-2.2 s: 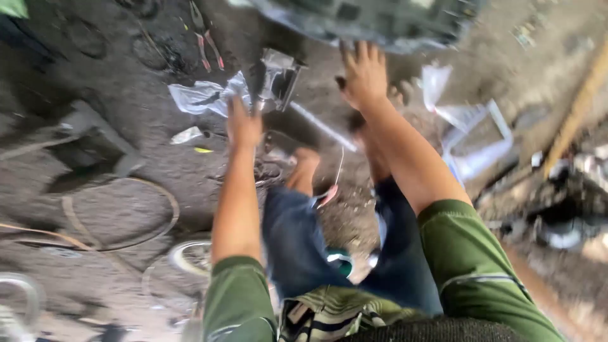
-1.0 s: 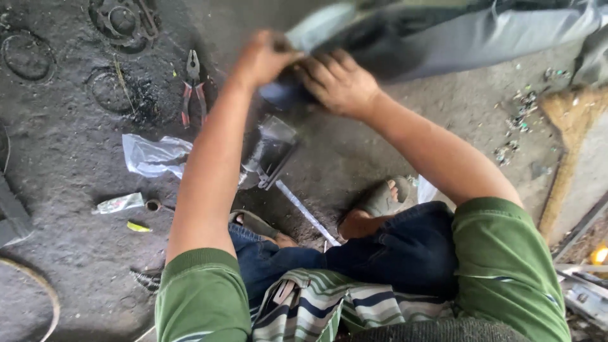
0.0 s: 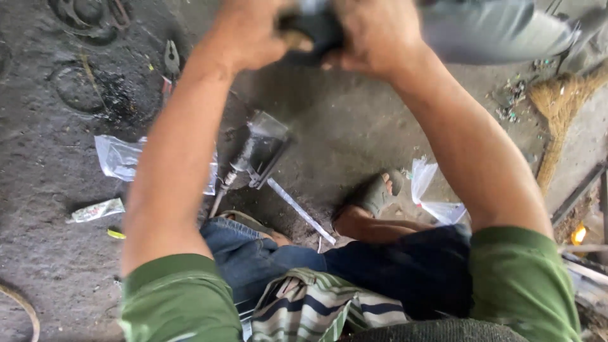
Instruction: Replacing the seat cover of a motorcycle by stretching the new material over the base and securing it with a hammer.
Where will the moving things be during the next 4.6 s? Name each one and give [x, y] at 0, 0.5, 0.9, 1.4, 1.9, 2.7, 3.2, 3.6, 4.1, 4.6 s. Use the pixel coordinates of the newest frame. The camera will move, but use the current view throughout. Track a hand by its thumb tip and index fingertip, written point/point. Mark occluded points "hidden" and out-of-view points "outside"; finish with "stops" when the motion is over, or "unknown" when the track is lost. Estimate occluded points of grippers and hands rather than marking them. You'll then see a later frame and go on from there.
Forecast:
black motorcycle seat: [447, 28] [399, 68] [397, 75] [403, 73] [392, 83] [388, 85] [382, 91] [381, 87] [372, 83] [361, 86]
metal pneumatic staple gun: [258, 149] [258, 149] [273, 140] [245, 154] [263, 101] [269, 94] [277, 102] [263, 105] [270, 99] [272, 104]
left hand: [297, 46]/[296, 12] [272, 89]/[273, 81] [269, 149]/[247, 123] [248, 160]/[234, 139] [255, 114]/[224, 88] [255, 112]/[232, 95] [258, 120]/[246, 90] [252, 119]/[236, 99] [265, 122]/[247, 101] [265, 121]/[244, 96]
right hand: [328, 64]/[341, 15] [298, 107]/[291, 94] [292, 115]/[290, 104] [287, 120]/[282, 107] [278, 111]/[275, 110] [279, 108]/[277, 111] [279, 133]/[275, 121] [286, 117]/[283, 124] [279, 97]/[273, 107] [266, 103]/[266, 102]

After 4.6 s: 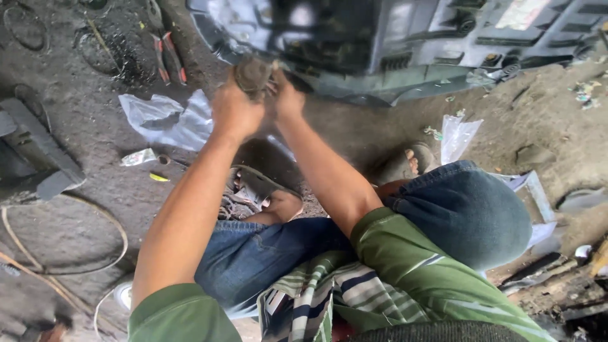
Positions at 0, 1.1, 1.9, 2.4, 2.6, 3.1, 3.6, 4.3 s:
black motorcycle seat: [385, 40] [382, 48] [374, 48] [382, 48] [387, 53] [380, 55] [376, 55] [374, 54]
metal pneumatic staple gun: [251, 80] [263, 97] [272, 89] [228, 94] [227, 88] [257, 88] [265, 89] [256, 96]
left hand: [262, 97]/[240, 72] [282, 110]/[252, 101] [295, 107]/[266, 105] [260, 103]/[225, 97] [263, 101]/[222, 93] [274, 104]/[249, 85] [282, 109]/[251, 97] [284, 113]/[256, 105]
right hand: [274, 75]/[278, 73] [300, 79]/[304, 91] [314, 96]/[324, 93] [300, 84]/[303, 90] [295, 84]/[299, 91] [292, 83]/[290, 91] [294, 79]/[293, 99] [308, 93]/[332, 108]

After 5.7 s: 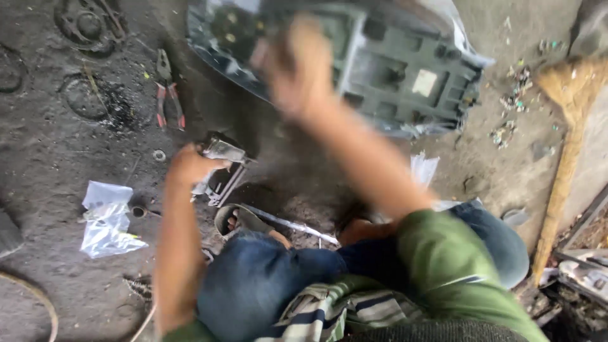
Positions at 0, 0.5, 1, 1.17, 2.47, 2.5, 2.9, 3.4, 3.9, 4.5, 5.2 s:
black motorcycle seat: [347, 65] [327, 55] [334, 46] [337, 26] [363, 47] [361, 48] [317, 29] [279, 62] [293, 57] [288, 35] [269, 58]
metal pneumatic staple gun: [220, 169] [207, 150] stops
left hand: [225, 160]/[210, 152] [306, 105]/[304, 104] outside outside [386, 53]/[377, 43] [386, 50]/[377, 40] [341, 114]/[342, 88] [321, 131]/[313, 128] [329, 123]/[320, 123] [353, 116]/[343, 113] [332, 132]/[341, 121]
right hand: [268, 55]/[278, 56] outside [398, 112]/[397, 103] [339, 117]/[335, 114] [397, 115]/[387, 110] [395, 113]/[383, 107] [354, 123]/[356, 129] [335, 129]/[343, 135] [359, 156]/[368, 147] [341, 122]/[343, 129] [333, 123]/[337, 129]

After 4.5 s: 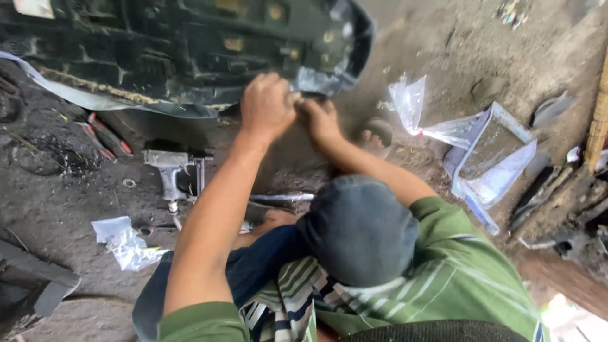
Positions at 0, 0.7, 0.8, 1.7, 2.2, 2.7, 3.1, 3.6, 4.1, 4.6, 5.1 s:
black motorcycle seat: [185, 52] [192, 79] [197, 80] [227, 96] [201, 98] [194, 98] [187, 98] [196, 101] [193, 105] stops
metal pneumatic staple gun: [175, 173] [175, 173] [175, 173] [188, 186] [224, 184] [241, 145] [248, 144] [239, 142] [250, 145] [253, 140] [252, 140]
left hand: [295, 99]/[283, 102] [282, 126]/[287, 111] [283, 138]/[290, 119] [188, 195]/[166, 188] [245, 191]/[224, 166] [264, 152]/[243, 144] [265, 156]/[238, 139] [258, 151]/[231, 141] [274, 154]/[259, 154] [273, 151]/[252, 145] [266, 150]/[253, 134]
right hand: [301, 103]/[318, 101] [300, 103]/[315, 102] [300, 103]/[316, 103] [282, 107]/[282, 111] [273, 117]/[283, 114] [264, 118]/[276, 121] [262, 118]/[269, 122] [280, 123]/[295, 111] [276, 118]/[286, 120] [279, 123]/[291, 113] [295, 112]/[306, 81]

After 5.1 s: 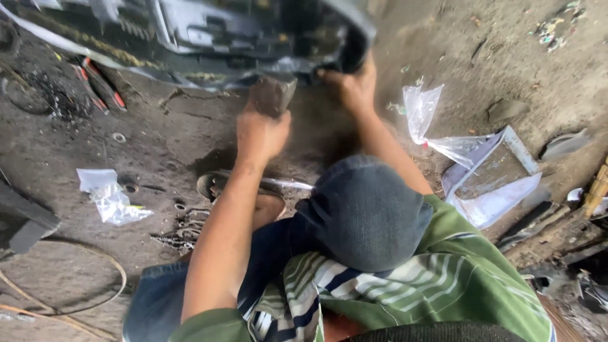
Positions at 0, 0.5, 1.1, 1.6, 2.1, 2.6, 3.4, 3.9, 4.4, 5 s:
black motorcycle seat: [204, 38] [207, 40] [197, 58] [205, 61] [218, 60] [231, 56] [249, 40] [239, 23] outside [261, 71]
metal pneumatic staple gun: [273, 98] [247, 113] [260, 112] [268, 114] [270, 113] [284, 107] [162, 141] [190, 148] stops
left hand: [282, 112]/[269, 89] [265, 128]/[259, 116] [283, 124]/[270, 121] [286, 127]/[263, 109] [286, 129]/[271, 122] [300, 126]/[279, 120] [187, 145]/[173, 135] [163, 79]/[117, 32] [201, 20]/outside [333, 8]/outside
right hand: [322, 73]/[344, 39] [317, 82]/[332, 64] [292, 89]/[308, 85] [297, 97]/[309, 83] [309, 98]/[317, 90] [320, 97]/[319, 90] [329, 72]/[341, 52] [322, 92]/[345, 74] [299, 59]/[295, 37] [327, 99]/outside

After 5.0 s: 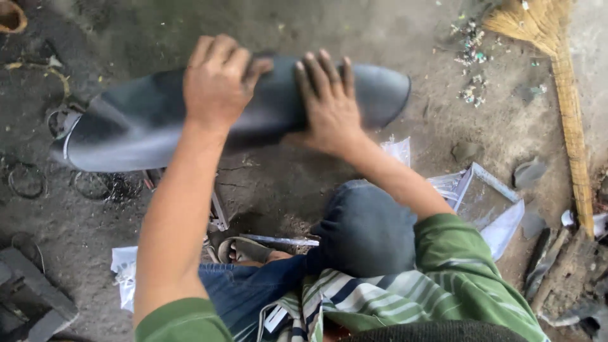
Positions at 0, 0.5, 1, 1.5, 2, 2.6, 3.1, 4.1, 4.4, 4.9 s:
black motorcycle seat: [242, 105] [248, 100] [240, 114] [230, 122] [220, 68] [248, 84] [260, 96] [272, 108] [256, 110] [257, 111]
metal pneumatic staple gun: [215, 207] [215, 207] [215, 207] [215, 207] [215, 207] [215, 207] [215, 207] [222, 180] [238, 153] [244, 152]
left hand: [269, 63]/[243, 52] [293, 85]/[249, 36] [281, 74]/[247, 67] [279, 84]/[251, 60] [281, 83]/[256, 67] [265, 119]/[260, 127] [262, 131]/[261, 133] [240, 179]/[225, 166] [252, 160]/[242, 161] [253, 161]/[245, 168]
right hand: [290, 129]/[301, 59] [273, 122]/[286, 31] [272, 125]/[287, 48] [273, 121]/[288, 64] [276, 99]/[291, 78] [280, 135]/[283, 131] [274, 128]/[280, 137] [274, 134]/[276, 137] stops

